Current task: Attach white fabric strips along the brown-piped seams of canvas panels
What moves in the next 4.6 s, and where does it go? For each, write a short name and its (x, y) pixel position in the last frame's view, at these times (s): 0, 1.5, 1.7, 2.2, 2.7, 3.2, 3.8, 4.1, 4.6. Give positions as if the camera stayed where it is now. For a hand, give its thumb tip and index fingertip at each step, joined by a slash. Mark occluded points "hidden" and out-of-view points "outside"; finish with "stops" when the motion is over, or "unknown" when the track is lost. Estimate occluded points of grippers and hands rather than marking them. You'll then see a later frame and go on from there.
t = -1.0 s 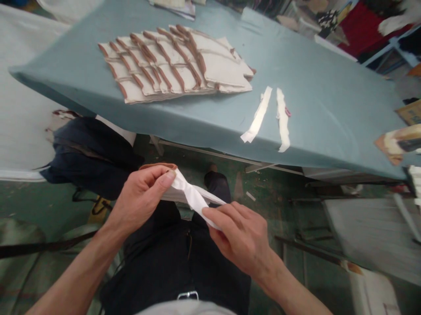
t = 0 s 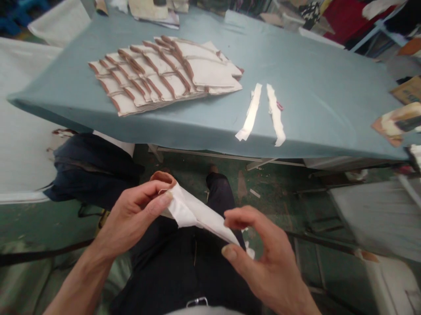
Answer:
brown-trimmed canvas panel: (196, 212) (186, 181) (190, 181) (184, 181) (181, 185) (181, 189) (176, 189) (178, 191) (176, 195)
white fabric strip: (182, 208) (180, 191) (180, 191) (181, 189) (188, 197) (180, 198) (183, 196) (182, 203) (181, 207)
left hand: (175, 194)/(176, 201) (167, 188)/(167, 204) (164, 189)/(167, 202) (164, 189)/(168, 204) (165, 193)/(158, 213) (167, 193)/(158, 213) (171, 192)/(169, 209) (170, 194)/(169, 212) (170, 198)/(171, 216)
right hand: (215, 237)/(213, 225) (197, 186)/(175, 207) (183, 200)/(176, 222) (188, 193)/(193, 191) (191, 214)/(184, 207) (178, 197)/(187, 218) (182, 198)/(192, 215) (182, 205)/(188, 225) (184, 214)/(187, 229)

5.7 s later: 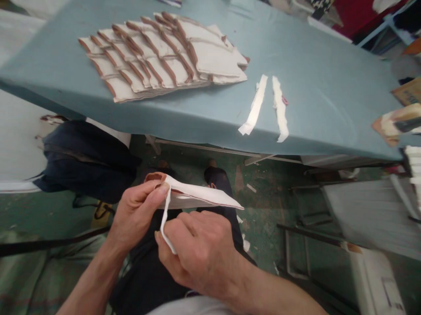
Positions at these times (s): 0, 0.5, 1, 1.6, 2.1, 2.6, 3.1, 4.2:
brown-trimmed canvas panel: (191, 194) (192, 200) (190, 205) (182, 212) (191, 242) (186, 249) (185, 248) (175, 256)
white fabric strip: (164, 220) (183, 209) (176, 199) (170, 200) (176, 218) (162, 221) (167, 225) (156, 223)
left hand: (168, 186)/(172, 202) (167, 188)/(171, 202) (169, 182)/(157, 206) (173, 187)/(163, 198) (184, 191)/(167, 208) (175, 189)/(157, 203) (177, 194)/(160, 211) (155, 197)/(151, 195)
right hand: (160, 228)/(171, 245) (189, 226)/(199, 245) (222, 225)/(219, 219) (193, 225)/(193, 232) (195, 227)/(196, 175) (180, 186)/(182, 186) (186, 178)/(188, 188) (171, 194)/(171, 197)

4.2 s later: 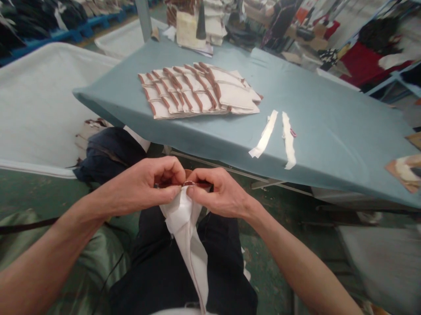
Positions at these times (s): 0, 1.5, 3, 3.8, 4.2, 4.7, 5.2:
brown-trimmed canvas panel: (189, 243) (186, 244) (188, 249) (187, 234) (180, 198) (174, 195) (180, 188)
white fabric strip: (178, 214) hidden (175, 218) (176, 221) (179, 190) (182, 191) (186, 195)
right hand: (192, 192)/(191, 195) (184, 195)/(192, 198) (190, 203)/(194, 207) (181, 198)/(183, 199) (196, 210)/(196, 217) (182, 202)/(182, 208) (193, 187)/(178, 207)

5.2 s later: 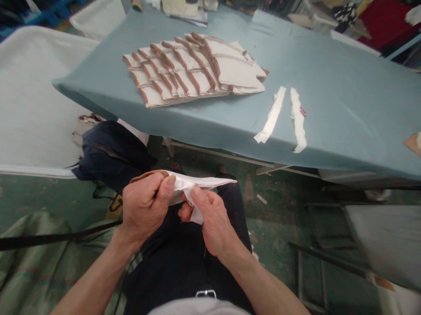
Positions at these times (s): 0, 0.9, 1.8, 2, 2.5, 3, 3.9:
brown-trimmed canvas panel: (181, 184) (170, 210) (177, 199) (176, 200) (173, 209) (177, 207) (174, 203)
white fabric strip: (188, 192) (179, 193) (172, 213) (172, 215) (171, 217) (177, 218) (178, 217)
left hand: (170, 177)/(164, 198) (166, 178)/(163, 202) (168, 209)/(139, 232) (163, 207)/(140, 230) (161, 204)/(149, 230) (163, 209)/(149, 233) (167, 210)/(156, 231)
right hand: (195, 183)/(180, 204) (182, 196)/(194, 210) (177, 218)/(191, 239) (181, 215)/(198, 239) (183, 207)/(201, 227) (192, 214)/(203, 231) (186, 210)/(186, 222)

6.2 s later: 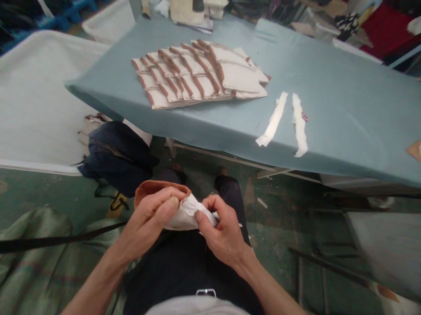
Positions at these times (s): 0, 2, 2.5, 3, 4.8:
brown-trimmed canvas panel: (179, 215) hidden hidden (232, 203) outside
left hand: (181, 198)/(186, 209) (294, 303)/outside (318, 261)/(298, 274) (281, 264)/(259, 271) (23, 97)/(29, 102)

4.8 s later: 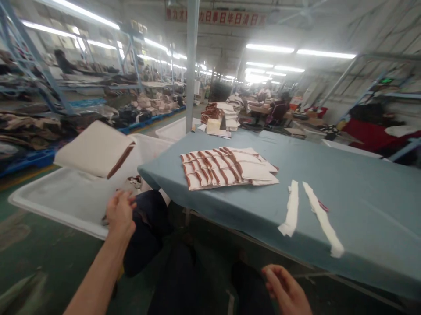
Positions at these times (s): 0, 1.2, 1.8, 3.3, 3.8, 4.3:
brown-trimmed canvas panel: (194, 181) hidden (187, 212) outside outside outside

